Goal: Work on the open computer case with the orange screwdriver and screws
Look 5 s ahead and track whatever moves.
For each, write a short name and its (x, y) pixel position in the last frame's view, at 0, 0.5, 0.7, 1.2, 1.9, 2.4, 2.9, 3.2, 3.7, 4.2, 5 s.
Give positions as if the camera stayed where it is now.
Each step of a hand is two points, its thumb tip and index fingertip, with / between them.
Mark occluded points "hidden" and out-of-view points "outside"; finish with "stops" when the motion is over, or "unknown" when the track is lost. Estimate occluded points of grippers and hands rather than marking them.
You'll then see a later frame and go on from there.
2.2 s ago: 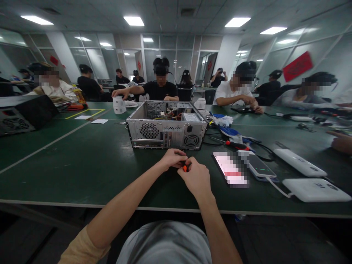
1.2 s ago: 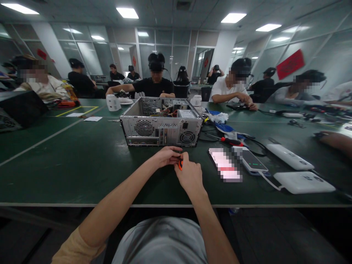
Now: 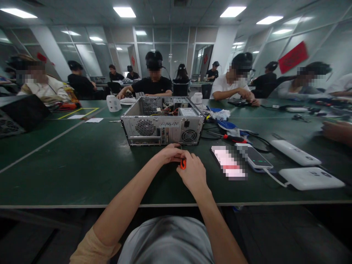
left hand: (188, 153)/(180, 145) (189, 153)/(180, 145) (189, 156)/(180, 144) (188, 156)/(179, 144) (189, 155)/(180, 144) (189, 154)/(179, 144) (187, 155)/(179, 144) (186, 155)/(179, 145) (187, 155)/(180, 145) (186, 150)/(180, 145) (184, 144)/(184, 152)
right hand: (182, 166)/(182, 157) (181, 160)/(185, 161) (184, 159)/(186, 162) (180, 162)/(187, 159) (185, 159)/(188, 163) (186, 158)/(185, 163) (180, 170)/(185, 165) (179, 167)/(182, 167) (179, 166)/(183, 165) (188, 164)/(190, 169) (187, 163)/(187, 165)

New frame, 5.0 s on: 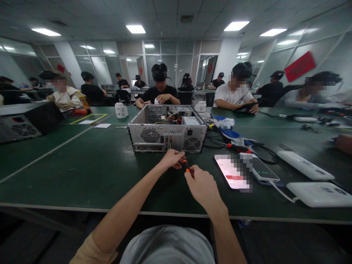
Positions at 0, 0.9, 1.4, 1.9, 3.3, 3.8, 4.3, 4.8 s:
orange and black screwdriver: (186, 166) (193, 145) (191, 146) (189, 151) (194, 148) (194, 149) (194, 149) (191, 148)
left hand: (187, 152)/(186, 159) (196, 139)/(197, 145) (192, 139)/(195, 148) (193, 137)/(195, 147) (193, 145)/(199, 140) (197, 141)/(197, 143) (191, 145)/(198, 142) (189, 139)/(192, 143)
right hand: (189, 171)/(189, 174) (194, 151)/(191, 156) (190, 150)/(185, 158) (190, 147)/(189, 158) (197, 153)/(195, 166) (195, 156)/(200, 156) (200, 150)/(192, 163) (190, 156)/(193, 153)

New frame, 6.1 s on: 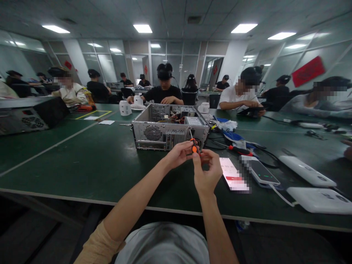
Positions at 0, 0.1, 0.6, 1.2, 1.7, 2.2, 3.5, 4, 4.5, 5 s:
right hand: (195, 154)/(200, 151) (191, 156)/(198, 149) (191, 153)/(194, 163) (195, 151)/(195, 163) (201, 149)/(194, 160) (204, 150)/(192, 160) (190, 155)/(191, 166) (191, 150)/(193, 161) (195, 145)/(198, 143) (192, 145)/(196, 145)

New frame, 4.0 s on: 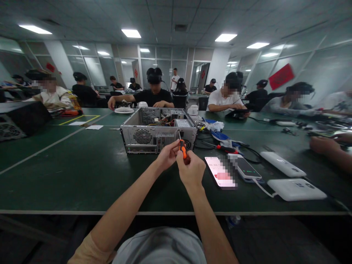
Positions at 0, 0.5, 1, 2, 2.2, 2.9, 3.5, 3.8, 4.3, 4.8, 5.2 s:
orange and black screwdriver: (183, 149) (188, 145) (186, 145) (186, 147) (188, 147) (190, 146) (188, 147) stops
left hand: (179, 140)/(183, 142) (179, 139)/(183, 142) (180, 140)/(184, 143) (173, 142)/(173, 142) (184, 152)/(183, 153) (184, 159)/(186, 160) (186, 159)/(186, 159) (190, 164)/(189, 165) (186, 156)/(186, 154) (183, 153)/(184, 147) (183, 151)/(180, 137)
right hand: (180, 151)/(183, 161) (185, 145)/(187, 143) (182, 146)/(186, 145) (183, 146)/(186, 146) (184, 146)/(188, 146) (188, 144)/(192, 146) (186, 145)/(191, 147) (186, 145)/(190, 147) (184, 146)/(188, 149) stops

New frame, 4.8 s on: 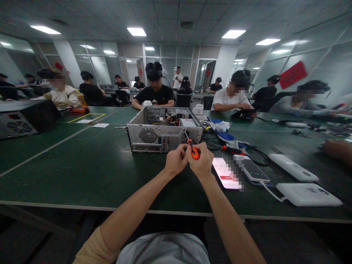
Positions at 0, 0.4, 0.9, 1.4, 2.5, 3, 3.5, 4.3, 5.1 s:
left hand: (187, 153)/(189, 147) (187, 151)/(184, 137) (188, 153)/(187, 139) (189, 135)/(191, 142) (186, 136)/(190, 142) (188, 138)/(191, 142) stops
right hand: (189, 146)/(192, 150) (188, 147)/(191, 150) (190, 145)/(191, 146) (189, 146)/(188, 147) (187, 147)/(185, 143) (191, 147)/(190, 142) (186, 147)/(186, 146) (189, 147)/(188, 142) (185, 151)/(189, 140)

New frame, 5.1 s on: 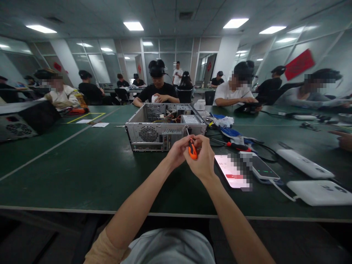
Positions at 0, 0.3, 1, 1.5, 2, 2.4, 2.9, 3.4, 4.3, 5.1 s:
left hand: (190, 136)/(194, 137) (191, 137)/(194, 136) (187, 136)/(191, 134) (187, 139)/(191, 134) (187, 139)/(192, 134) (187, 139)/(190, 134) (186, 139)/(190, 134) (186, 140)/(190, 134) (192, 137)/(192, 139) (192, 136)/(187, 147)
right hand: (188, 149)/(192, 139) (186, 147)/(192, 143) (188, 148)/(184, 143) (187, 148)/(192, 146) (189, 147)/(187, 145) (187, 150)/(184, 146) (185, 150)/(183, 147) (183, 151)/(181, 149) (188, 150)/(188, 151) (187, 149)/(187, 149)

